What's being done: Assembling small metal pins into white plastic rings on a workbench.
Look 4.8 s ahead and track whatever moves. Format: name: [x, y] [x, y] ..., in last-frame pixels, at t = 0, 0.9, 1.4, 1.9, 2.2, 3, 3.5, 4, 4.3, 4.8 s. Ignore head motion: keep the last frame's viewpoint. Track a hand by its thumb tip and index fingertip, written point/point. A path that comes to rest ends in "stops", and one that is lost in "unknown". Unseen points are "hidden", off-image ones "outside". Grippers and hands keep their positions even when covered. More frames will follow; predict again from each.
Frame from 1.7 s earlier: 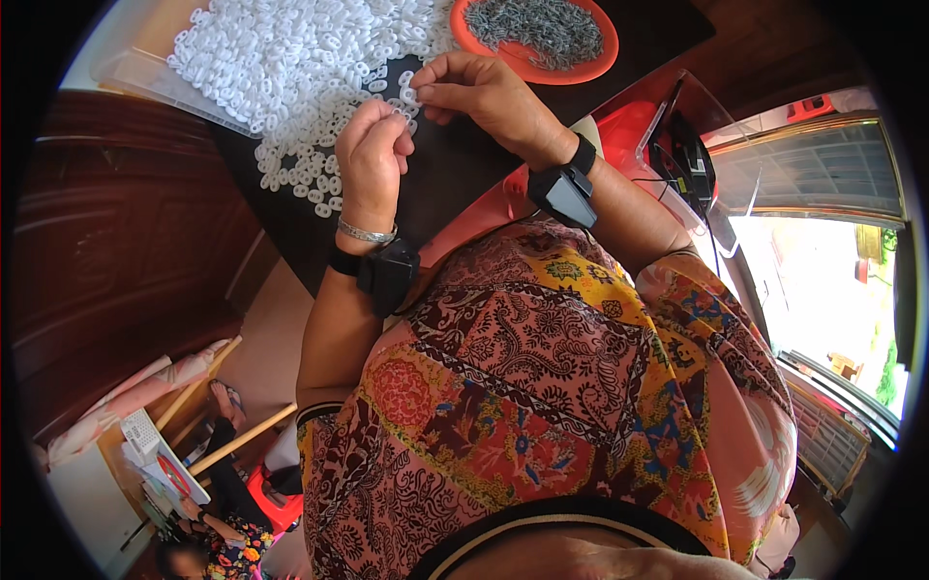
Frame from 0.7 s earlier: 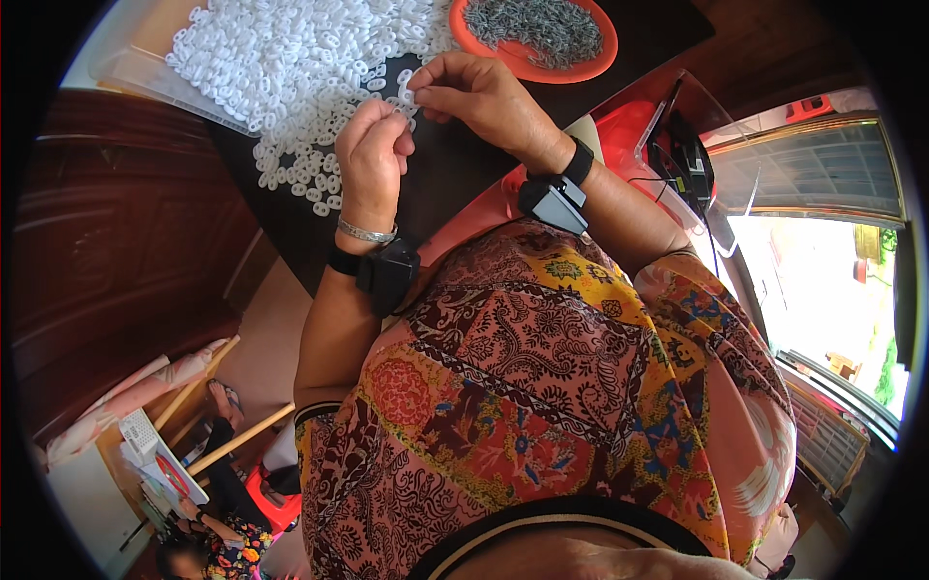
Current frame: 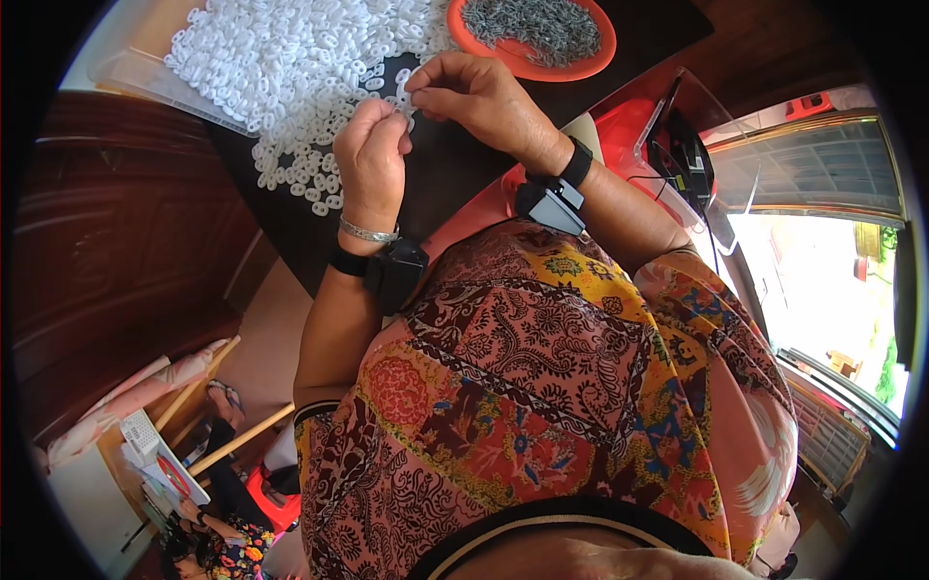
white oval plastic ring: [404, 100] [405, 103] [416, 112] [417, 114] [421, 114] [431, 122] stops
white oval plastic ring: [401, 113] [403, 116] [411, 123] [414, 125] [417, 124] [431, 126] stops
left hand: [397, 116]/[403, 128] [395, 113]/[407, 127] [394, 106]/[416, 122] [402, 108]/[421, 123] [402, 110]/[422, 124] [411, 117]/[428, 139] [411, 117]/[430, 142] [404, 116]/[421, 142] stops
right hand: [420, 98]/[409, 88] [413, 121]/[409, 98] [423, 133]/[412, 105] [418, 142]/[413, 101] [422, 138]/[417, 105] [432, 138]/[428, 112] [433, 139]/[429, 117] [428, 142]/[424, 115] stops

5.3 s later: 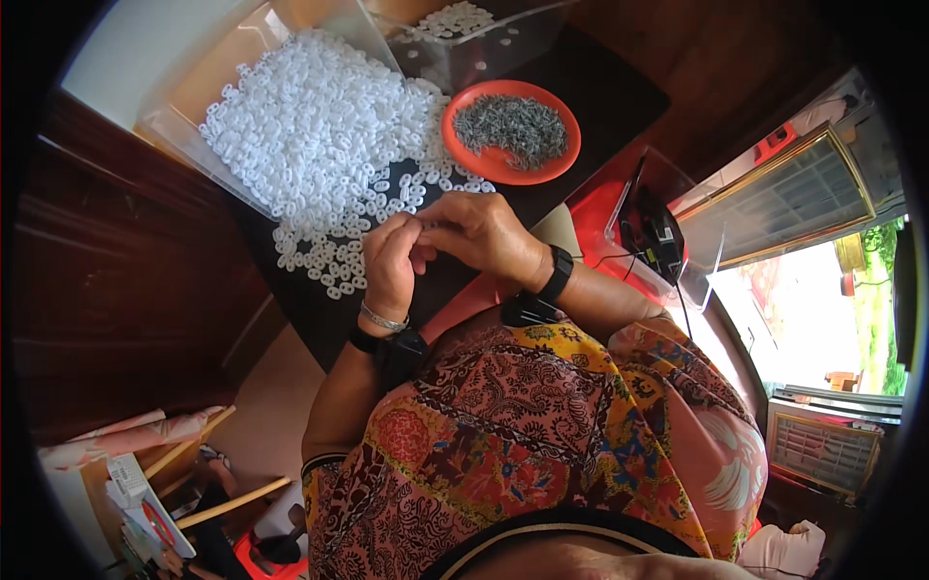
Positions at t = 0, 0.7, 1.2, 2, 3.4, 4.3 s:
white oval plastic ring: hidden hidden hidden [425, 169] [414, 167] [402, 200]
left hand: [409, 217]/[425, 242] [402, 205]/[413, 223] [356, 195]/[372, 209] [356, 193]/[371, 206] unknown
right hand: [429, 238]/[425, 223] [505, 86]/[503, 68] [499, 190]/[498, 179] [435, 167]/[430, 161] [419, 166]/[424, 159] [416, 204]/[404, 192]

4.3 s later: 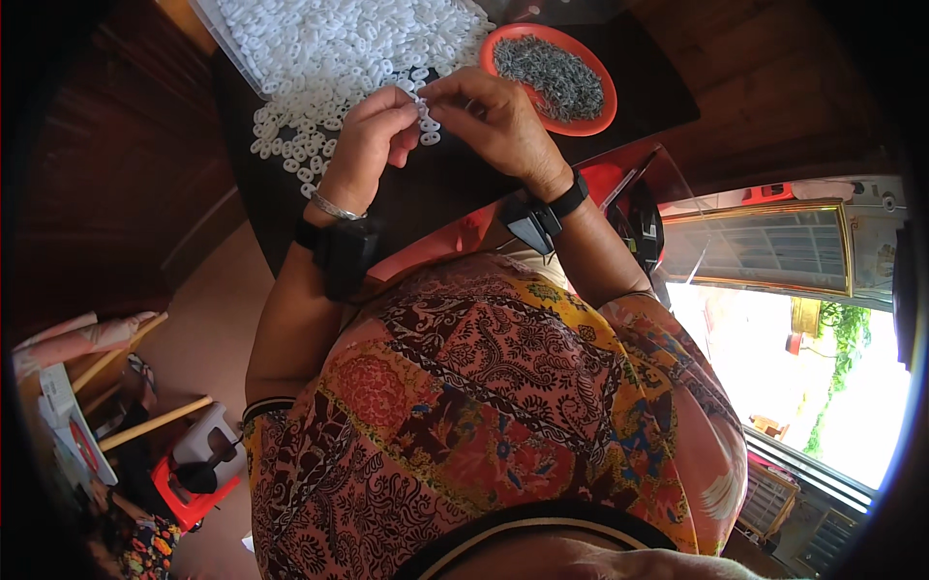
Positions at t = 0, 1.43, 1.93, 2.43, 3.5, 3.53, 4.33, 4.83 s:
white oval plastic ring: [421, 104] [431, 118] [432, 117] [426, 113] [430, 121] [430, 121] [343, 79] [347, 76]
small metal pin: hidden hidden [489, 83] [438, 104] [431, 118] [431, 119] hidden hidden
left hand: [412, 106]/[422, 120] [425, 115]/[425, 135] [427, 116]/[433, 130] [426, 115]/[432, 127] [428, 121]/[429, 139] [428, 122]/[429, 140] [338, 78]/[349, 85] [341, 76]/[351, 85]
right hand: [436, 114]/[427, 97] [533, 86]/[533, 84] [498, 83]/[494, 73] [447, 103]/[438, 104] [442, 120]/[439, 116] [440, 122]/[438, 117] [445, 92]/[447, 85] [414, 136]/[410, 127]

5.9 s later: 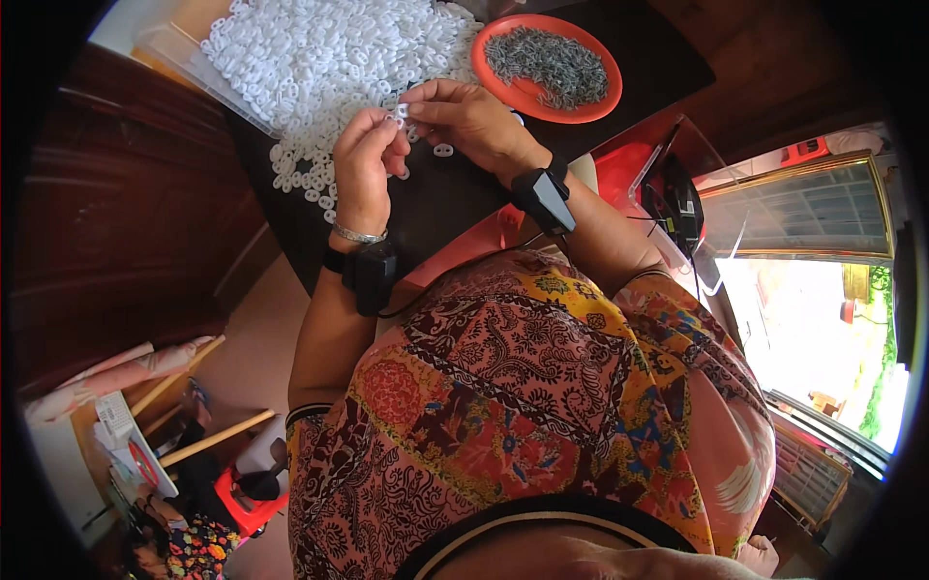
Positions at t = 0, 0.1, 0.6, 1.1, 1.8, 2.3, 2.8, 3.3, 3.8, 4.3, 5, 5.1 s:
right hand: [415, 108]/[406, 105] [413, 111]/[402, 106] [405, 122]/[396, 119] [406, 123]/[407, 137] [414, 102]/[410, 111] [409, 117]/[398, 111] [421, 106]/[409, 101] [416, 113]/[405, 105] stops

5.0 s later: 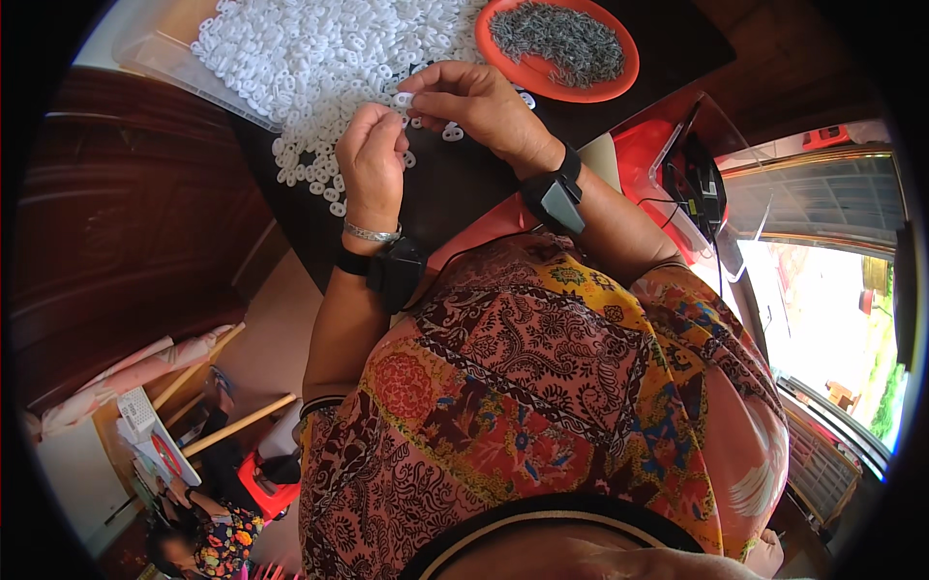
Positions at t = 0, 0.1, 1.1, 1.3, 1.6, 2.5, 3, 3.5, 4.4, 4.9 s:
white oval plastic ring: [404, 99] [403, 98] [399, 105] [402, 106] [404, 104] [396, 104] [399, 111] stops
right hand: [419, 101]/[404, 95] [418, 102]/[403, 95] [403, 127]/[395, 99] [402, 137]/[399, 96] [406, 130]/[402, 93] [410, 114]/[395, 96] [404, 139]/[399, 102] [402, 138]/[396, 98] [400, 138]/[396, 109] [406, 141]/[403, 119]

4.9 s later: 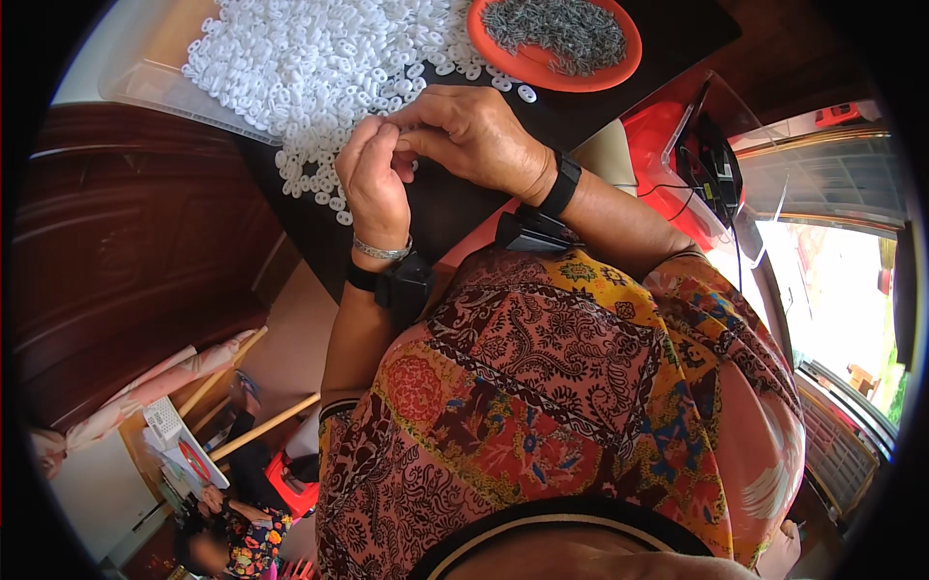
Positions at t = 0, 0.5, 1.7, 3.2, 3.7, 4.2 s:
right hand: [404, 147]/[398, 125] [400, 144]/[390, 110] [446, 15]/[438, 4] [476, 67]/[478, 60] [461, 63]/[456, 54] [457, 62]/[457, 56]

